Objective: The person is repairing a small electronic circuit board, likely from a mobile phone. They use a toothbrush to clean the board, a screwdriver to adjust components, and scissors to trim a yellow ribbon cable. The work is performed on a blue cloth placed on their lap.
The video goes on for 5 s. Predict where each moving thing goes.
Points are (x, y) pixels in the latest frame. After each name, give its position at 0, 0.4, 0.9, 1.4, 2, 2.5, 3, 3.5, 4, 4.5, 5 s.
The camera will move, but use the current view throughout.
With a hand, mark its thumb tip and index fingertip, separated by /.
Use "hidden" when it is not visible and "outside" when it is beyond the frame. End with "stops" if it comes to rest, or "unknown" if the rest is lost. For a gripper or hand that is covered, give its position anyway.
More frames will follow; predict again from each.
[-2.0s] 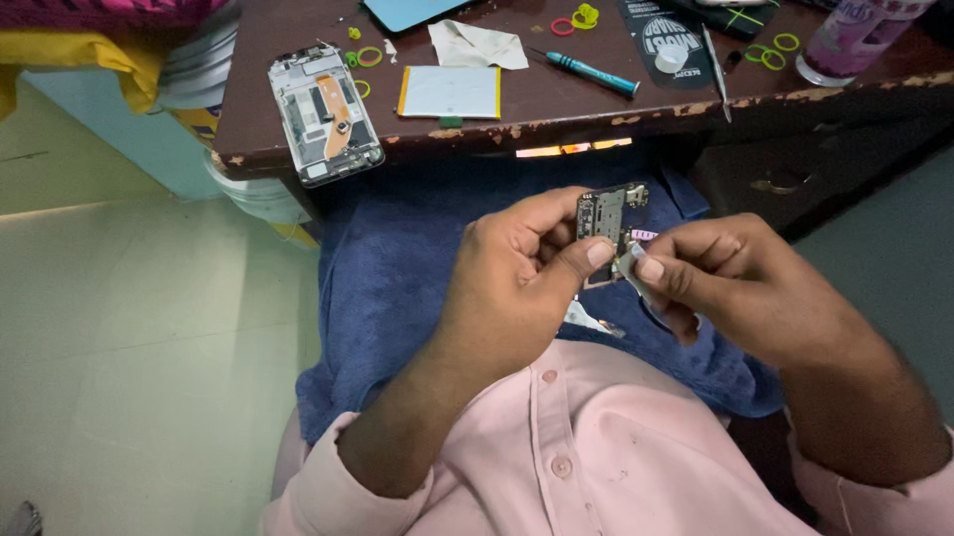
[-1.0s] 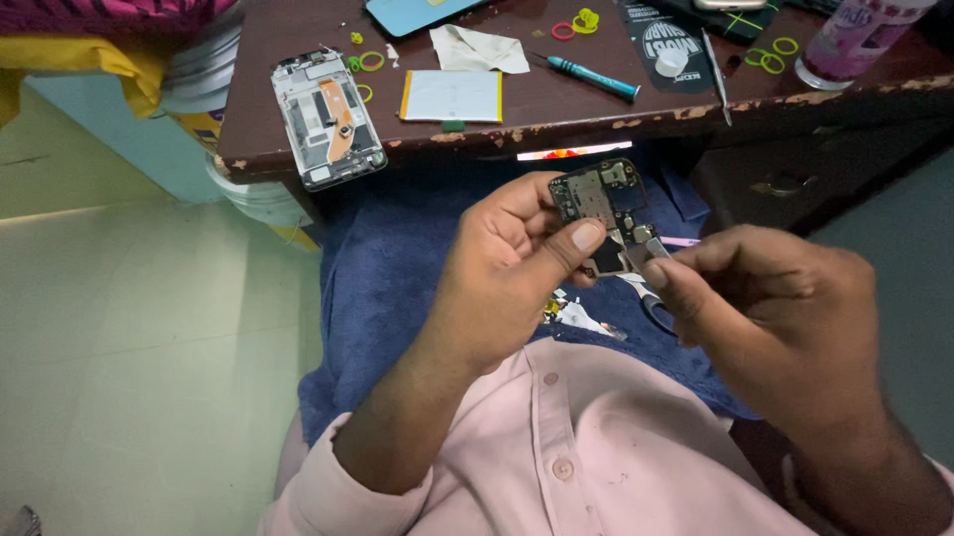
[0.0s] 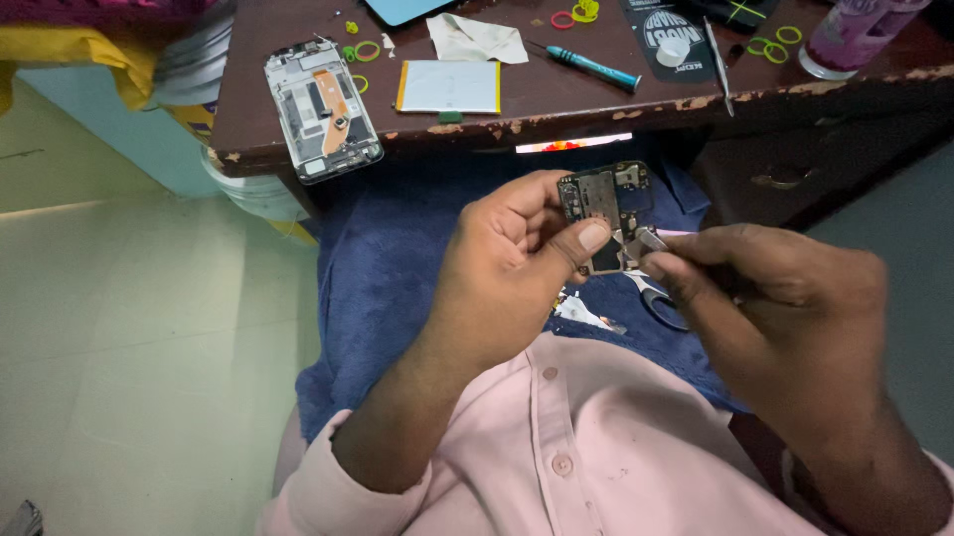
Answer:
phone circuit board: (610, 217) (606, 221) (598, 223) (600, 227) (596, 230) (599, 227) (608, 224) (575, 195) (602, 212) (617, 238) (622, 236)
small silver metal shield plate: (650, 241) (633, 250) (621, 253) (618, 255) (617, 264) (619, 256) (625, 262) (631, 241) hidden hidden hidden
left hand: (603, 227)/(609, 211) (600, 229)/(607, 212) (592, 232)/(599, 215) (596, 228)/(603, 207) (590, 234)/(596, 219) (596, 229)/(602, 210) (602, 232)/(608, 203) (570, 191)/(580, 179) (573, 208)/(596, 209) (587, 222)/(611, 228) (596, 233)/(617, 214)
right hand: (661, 265)/(672, 248) (641, 265)/(653, 278) (631, 275)/(647, 283) (626, 273)/(642, 278) (613, 287)/(653, 278) (628, 269)/(642, 278) (637, 261)/(647, 275) (646, 247)/(652, 253) (593, 284)/(588, 250) (580, 236)/(554, 229) (547, 284)/(551, 240)

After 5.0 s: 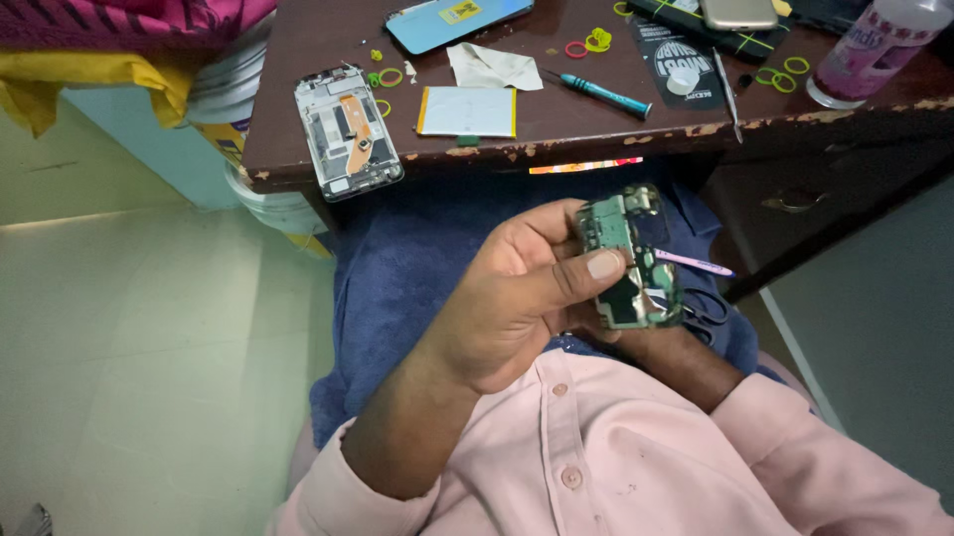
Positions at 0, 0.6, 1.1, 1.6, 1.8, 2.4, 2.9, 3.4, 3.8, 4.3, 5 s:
phone circuit board: (629, 259) (632, 279) (645, 291) (649, 293) (655, 299) (655, 303) (651, 317) (653, 311) (655, 312) (655, 315) (650, 299)
left hand: (604, 256)/(625, 237) (636, 305)/(589, 281) (647, 322)/(595, 303) (640, 312)/(601, 302) (645, 315)/(603, 309) (640, 319)/(602, 306) (643, 332)/(599, 319) (646, 325)/(598, 315) (646, 318)/(601, 319) (643, 322)/(609, 313) (644, 323)/(587, 316)
right hand: (557, 301)/(560, 259) (670, 287)/(724, 227) (689, 284)/(736, 248) (708, 294)/(714, 259) (699, 298)/(716, 268) (693, 303)/(721, 278) (702, 304)/(730, 271) (698, 310)/(725, 274) (696, 312)/(724, 280) (701, 311)/(727, 291) (690, 306)/(767, 259)

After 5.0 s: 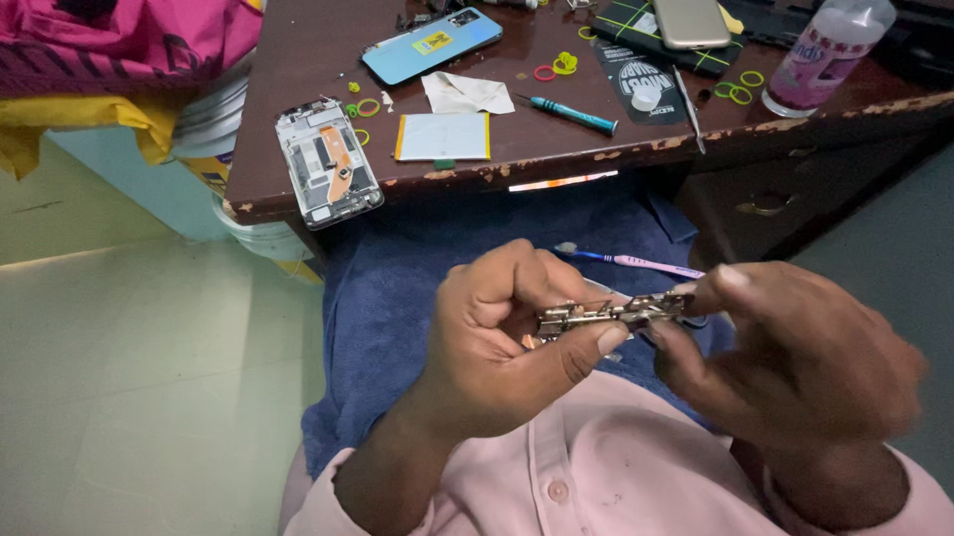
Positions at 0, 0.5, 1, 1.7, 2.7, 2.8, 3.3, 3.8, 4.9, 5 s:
phone circuit board: (614, 314) (592, 296) (595, 283) (620, 306) (495, 221) (502, 224) (575, 269) (584, 266) (515, 228) (516, 227)
left hand: (608, 338)/(555, 334) (606, 318)/(559, 307) (603, 302)/(571, 286) (617, 320)/(583, 311) (519, 236)/(479, 163) (526, 239)/(485, 154) (588, 286)/(585, 210) (595, 283)/(595, 217) (546, 254)/(510, 165) (544, 256)/(510, 164)
right hand: (655, 318)/(720, 270) (623, 291)/(650, 286) (643, 296)/(659, 269) (653, 316)/(663, 289) (596, 351)/(586, 317) (587, 339)/(582, 308) (606, 292)/(615, 268) (614, 282)/(621, 265) (617, 346)/(609, 328) (613, 344)/(609, 328)

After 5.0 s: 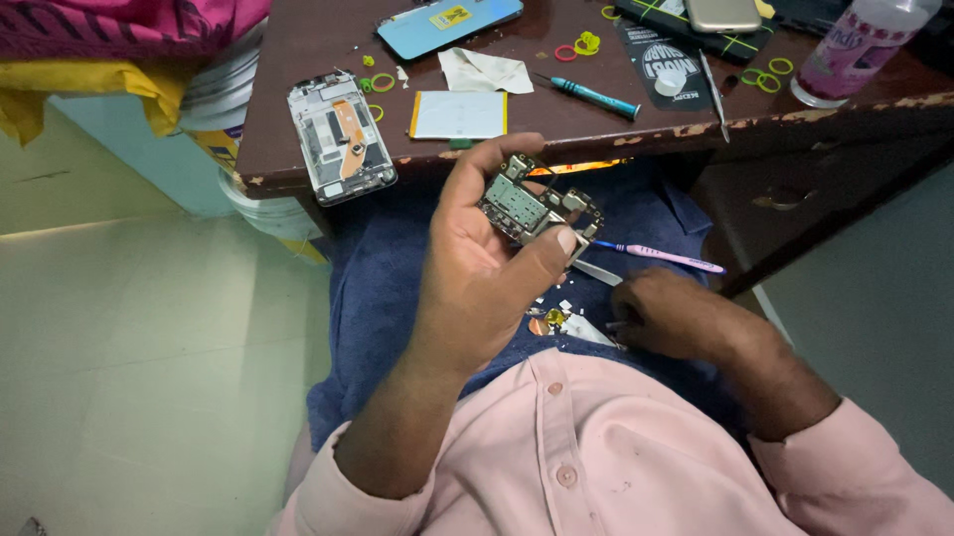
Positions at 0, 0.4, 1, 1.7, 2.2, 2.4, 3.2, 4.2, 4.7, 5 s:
phone circuit board: (541, 208) (563, 227) (600, 246) (603, 248) (595, 251) (595, 254) (595, 255) (604, 257) stops
small silver metal shield plate: (624, 319) (635, 258) (658, 263) (649, 276) (647, 273) (643, 276) (638, 277) (649, 275) (645, 282) (637, 281)
left hand: (569, 239)/(537, 144) (574, 253)/(565, 174) (611, 270)/(617, 188) (623, 291)/(614, 197) (618, 290)/(607, 219) (615, 288)/(608, 222) (617, 288)/(606, 226) (629, 294)/(610, 232) (622, 302)/(615, 231) (618, 295)/(612, 228)
right hand: (624, 335)/(621, 319) (646, 276)/(647, 260) (676, 282)/(689, 247) (648, 298)/(683, 267) (651, 296)/(683, 265) (646, 299)/(669, 274) (654, 290)/(665, 275) (667, 289)/(682, 277) (659, 295)/(676, 280) (653, 298)/(663, 284)

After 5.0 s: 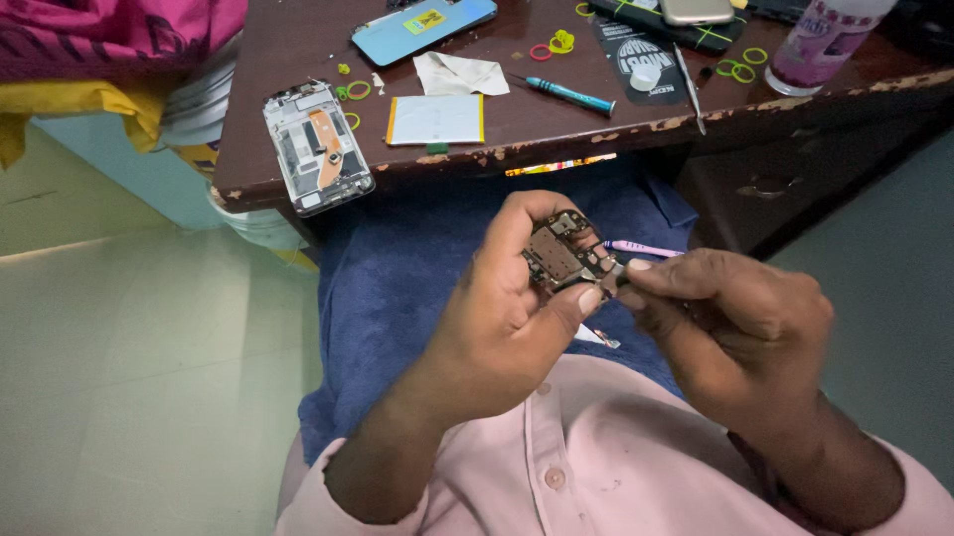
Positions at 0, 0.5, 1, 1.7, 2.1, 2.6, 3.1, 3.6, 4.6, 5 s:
small silver metal shield plate: (614, 277) (618, 278) (602, 278) (605, 270) (603, 270) (597, 271) (593, 273) (600, 270) (608, 267) (606, 260)
left hand: (593, 293)/(585, 224) (602, 299)/(588, 228) (585, 294)/(575, 224) (583, 285)/(584, 214) (588, 274)/(578, 212) (579, 285)/(569, 216) (577, 282)/(570, 226) (580, 286)/(577, 218) (590, 285)/(572, 223) (582, 271)/(580, 207)
right hand: (631, 293)/(640, 278) (639, 292)/(648, 278) (622, 295)/(634, 283) (632, 281)/(641, 277) (624, 282)/(634, 276) (620, 283)/(634, 287) (615, 286)/(624, 285) (621, 287)/(651, 285) (628, 284)/(627, 271) (633, 269)/(635, 260)

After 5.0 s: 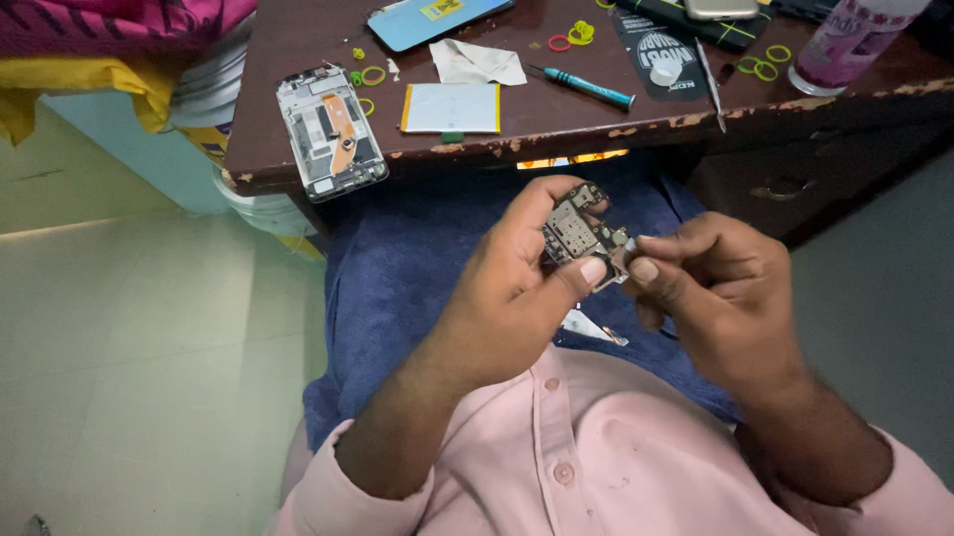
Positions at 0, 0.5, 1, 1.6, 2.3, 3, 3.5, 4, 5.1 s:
phone circuit board: (586, 237) (582, 240) (592, 237) (580, 243) (510, 201) (558, 213) (592, 236) (601, 255) (587, 240)
small silver metal shield plate: (625, 256) (621, 260) (628, 253) (610, 267) (574, 330) (585, 325) hidden hidden hidden
black and orange screwdriver: hidden hidden hidden hidden (496, 287) (599, 268) (796, 230) (782, 258) (755, 290)
left hand: (598, 267)/(598, 203) (595, 264)/(599, 201) (588, 244)/(602, 205) (589, 238)/(598, 213) (505, 195)/(505, 152) (542, 199)/(568, 181) (611, 272)/(594, 187) (621, 297)/(606, 184) (587, 284)/(571, 182)
right hand: (648, 267)/(650, 259) (646, 271)/(651, 262) (642, 263)/(647, 244) (632, 278)/(655, 279) (591, 335)/(604, 318) (573, 263)/(566, 225) (770, 250)/(740, 229) (741, 274)/(744, 237) (733, 299)/(738, 264)

